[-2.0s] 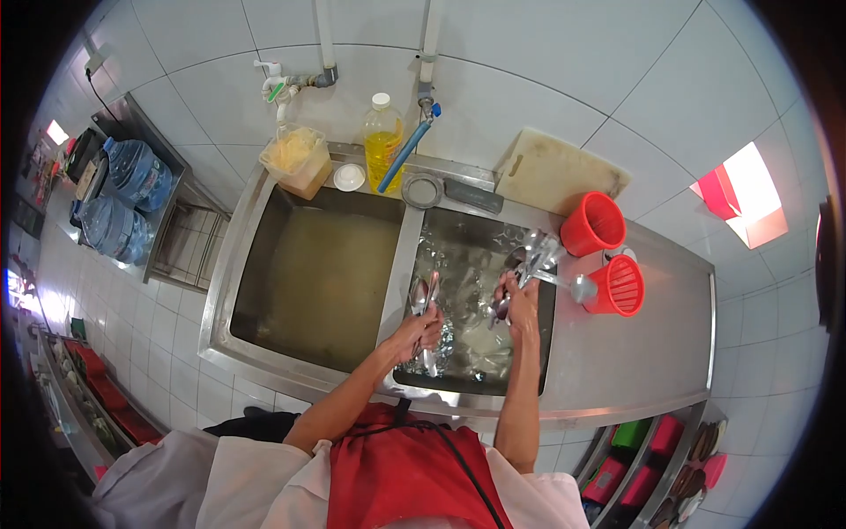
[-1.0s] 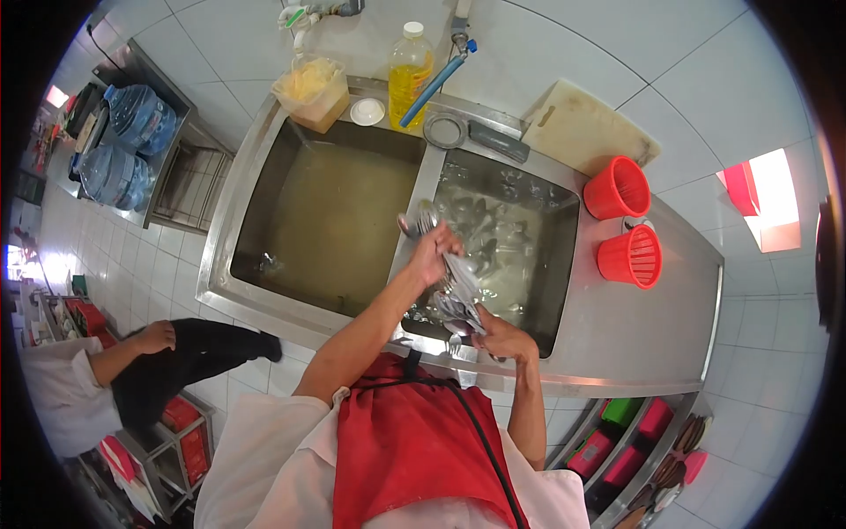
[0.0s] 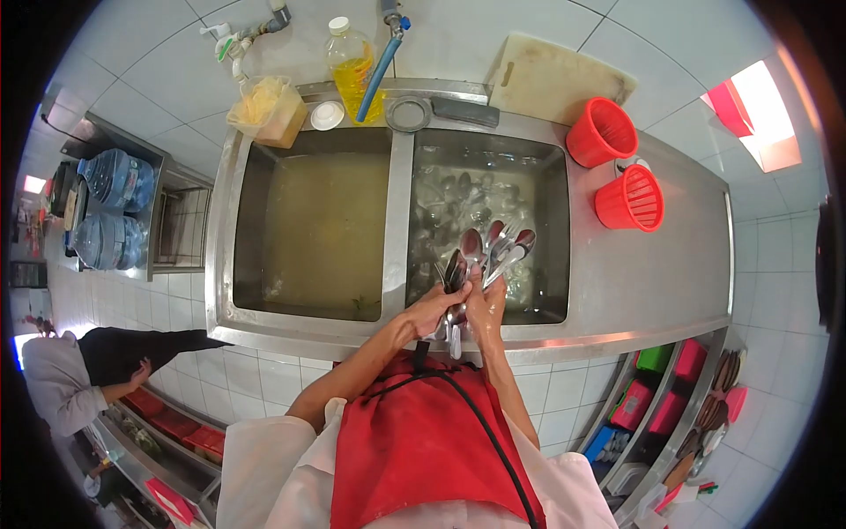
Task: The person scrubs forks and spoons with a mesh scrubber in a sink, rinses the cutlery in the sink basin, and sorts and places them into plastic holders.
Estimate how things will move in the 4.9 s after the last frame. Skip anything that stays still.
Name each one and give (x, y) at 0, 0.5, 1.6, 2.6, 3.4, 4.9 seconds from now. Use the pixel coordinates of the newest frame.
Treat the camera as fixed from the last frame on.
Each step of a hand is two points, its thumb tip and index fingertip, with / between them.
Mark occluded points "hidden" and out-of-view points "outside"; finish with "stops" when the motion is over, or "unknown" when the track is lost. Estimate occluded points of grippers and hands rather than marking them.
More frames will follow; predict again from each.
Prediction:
bunch of metal spoons and forks: (473, 271) (451, 272) (441, 298) (447, 265) (434, 279) (471, 290)
left hand: (468, 280)/(473, 290) (463, 285)/(467, 292) (446, 301)/(458, 304) (457, 280)/(451, 261) (433, 267)/(444, 279) (468, 312)/(458, 278)
right hand: (474, 264)/(471, 258) (466, 278)/(458, 278) (464, 330)/(451, 321) (520, 276)/(495, 273) (526, 284)/(489, 298) (454, 295)/(463, 285)

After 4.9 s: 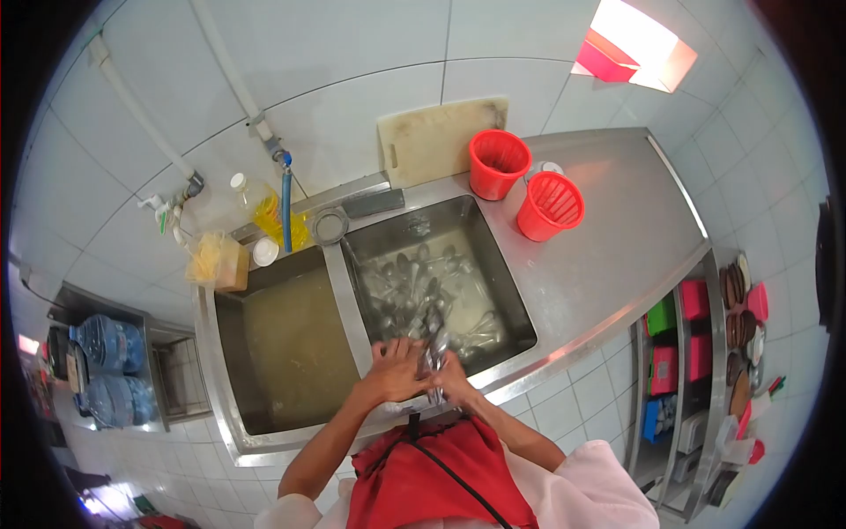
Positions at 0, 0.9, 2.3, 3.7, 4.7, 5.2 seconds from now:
bunch of metal spoons and forks: (435, 354) (556, 190) stops
bunch of metal spoons and forks: hidden hidden hidden hidden (415, 333) (386, 331)
left hand: (433, 375)/(416, 350) (337, 347)/(321, 341) (361, 308)/(334, 297) (360, 307)/(336, 298) (355, 304)/(329, 296) (386, 326)/(397, 307)
right hand: (417, 366)/(421, 354) (556, 177)/(578, 168) (402, 326)/(407, 310) (400, 368)/(410, 372) (406, 345)/(409, 346) (398, 352)/(399, 342)

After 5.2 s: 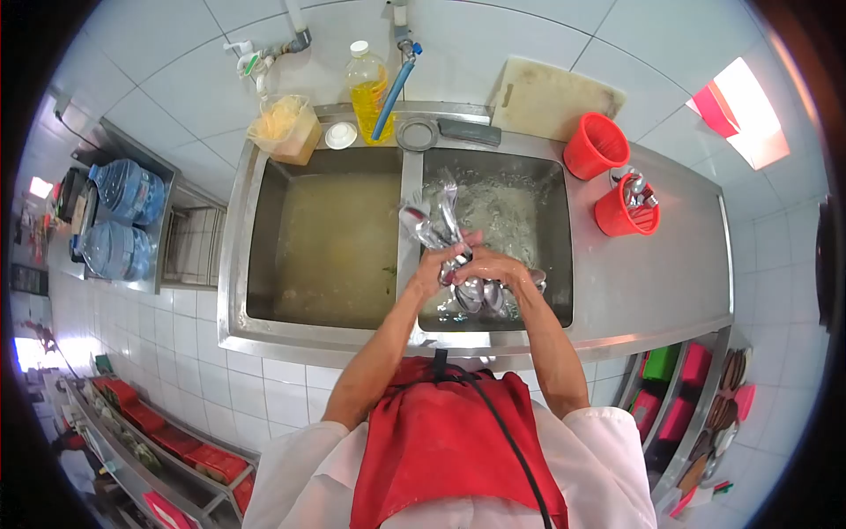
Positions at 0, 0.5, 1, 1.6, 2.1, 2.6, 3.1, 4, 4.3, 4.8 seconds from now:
bunch of metal spoons and forks: (452, 251) (430, 242) (420, 245) (419, 297) (461, 317) (548, 220) (636, 129) (610, 141) stops
left hand: (460, 245)/(472, 232) (446, 236)/(441, 227) (420, 229)/(418, 214) (434, 284)/(442, 279) (469, 325)/(468, 334) (494, 220)/(528, 262) (360, 260)/(383, 265) (422, 209)/(397, 188) stops
right hand: (456, 278)/(456, 269) (459, 276)/(458, 277) (488, 304)/(492, 302) (470, 267)/(461, 272) (460, 306)/(451, 309) (555, 188)/(551, 190) (632, 107)/(640, 113) (525, 239)/(532, 237) (493, 204)/(510, 199) (467, 233)/(472, 230)

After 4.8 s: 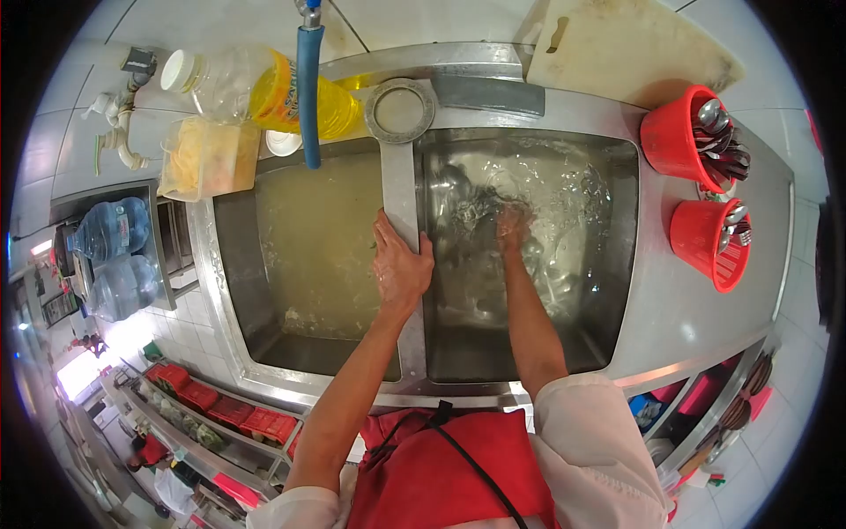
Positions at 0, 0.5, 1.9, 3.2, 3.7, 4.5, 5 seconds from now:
right hand: (494, 211)/(502, 203) (479, 193)/(497, 194) (435, 233)/(425, 236) (545, 287)/(548, 268) (551, 275)/(566, 248) (489, 314)/(495, 263) (457, 301)/(479, 265)

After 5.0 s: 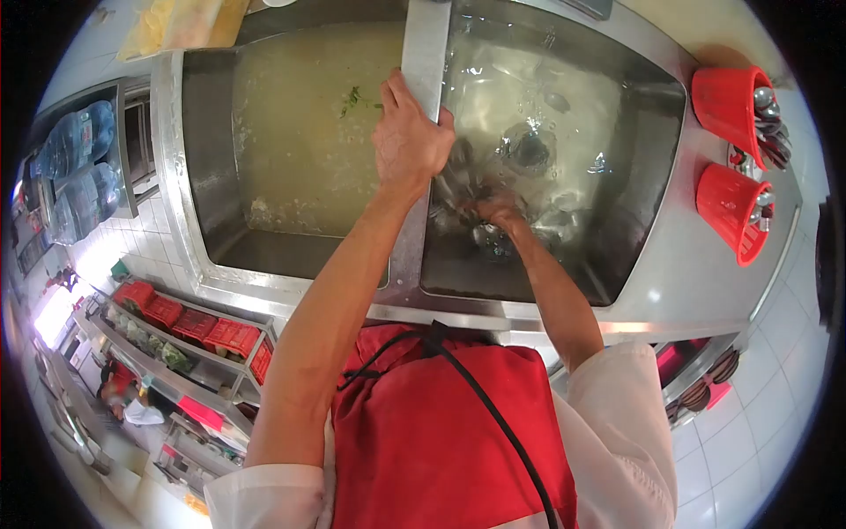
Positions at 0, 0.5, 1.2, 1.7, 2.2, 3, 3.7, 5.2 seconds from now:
bunch of metal cutlery, mostly spoons: hidden hidden (459, 218) (472, 205) (663, 235) (482, 229) (423, 195) (312, 331)
left hand: (439, 107)/(398, 73) (444, 108)/(397, 71) (439, 109)/(396, 73) (438, 107)/(395, 72) (491, 172)/(414, 69) (477, 220)/(506, 187) (431, 157)/(434, 144) (301, 306)/(310, 299)
right hand: (458, 202)/(486, 167) (446, 197)/(467, 173) (448, 215)/(451, 218) (459, 232)/(460, 216) (611, 255)/(627, 233) (452, 253)/(469, 213) (467, 265)/(480, 238) (499, 344)/(498, 357)

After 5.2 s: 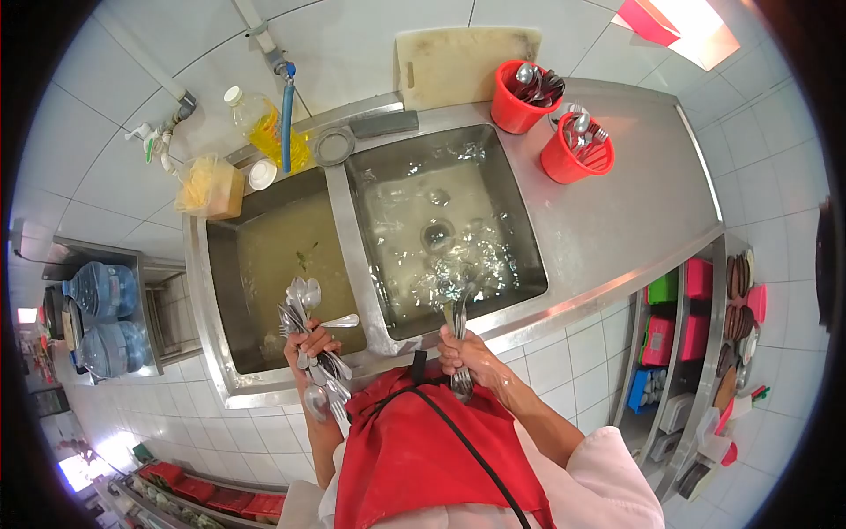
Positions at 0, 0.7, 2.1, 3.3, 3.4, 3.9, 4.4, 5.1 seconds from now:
bunch of metal cutlery, mostly spoons: (312, 350) (322, 343) (401, 322) (527, 63) (529, 60) (518, 68) (506, 76) (506, 76)
small bunch of metal forks: (457, 346) (592, 136) (585, 132) stops
left hand: (302, 331)/(307, 324) (309, 331)/(312, 323) (417, 345)/(378, 308) (304, 321)/(310, 306) (311, 310)/(317, 296) (360, 252)/(328, 231) (362, 241)/(331, 224) (363, 238)/(331, 224)
right hand: (441, 325)/(449, 338) (617, 136)/(615, 135) (381, 325)/(369, 336) (496, 50)/(518, 52) (490, 50)/(512, 47) (447, 197)/(448, 186) (413, 184)/(430, 169) (371, 220)/(383, 215)

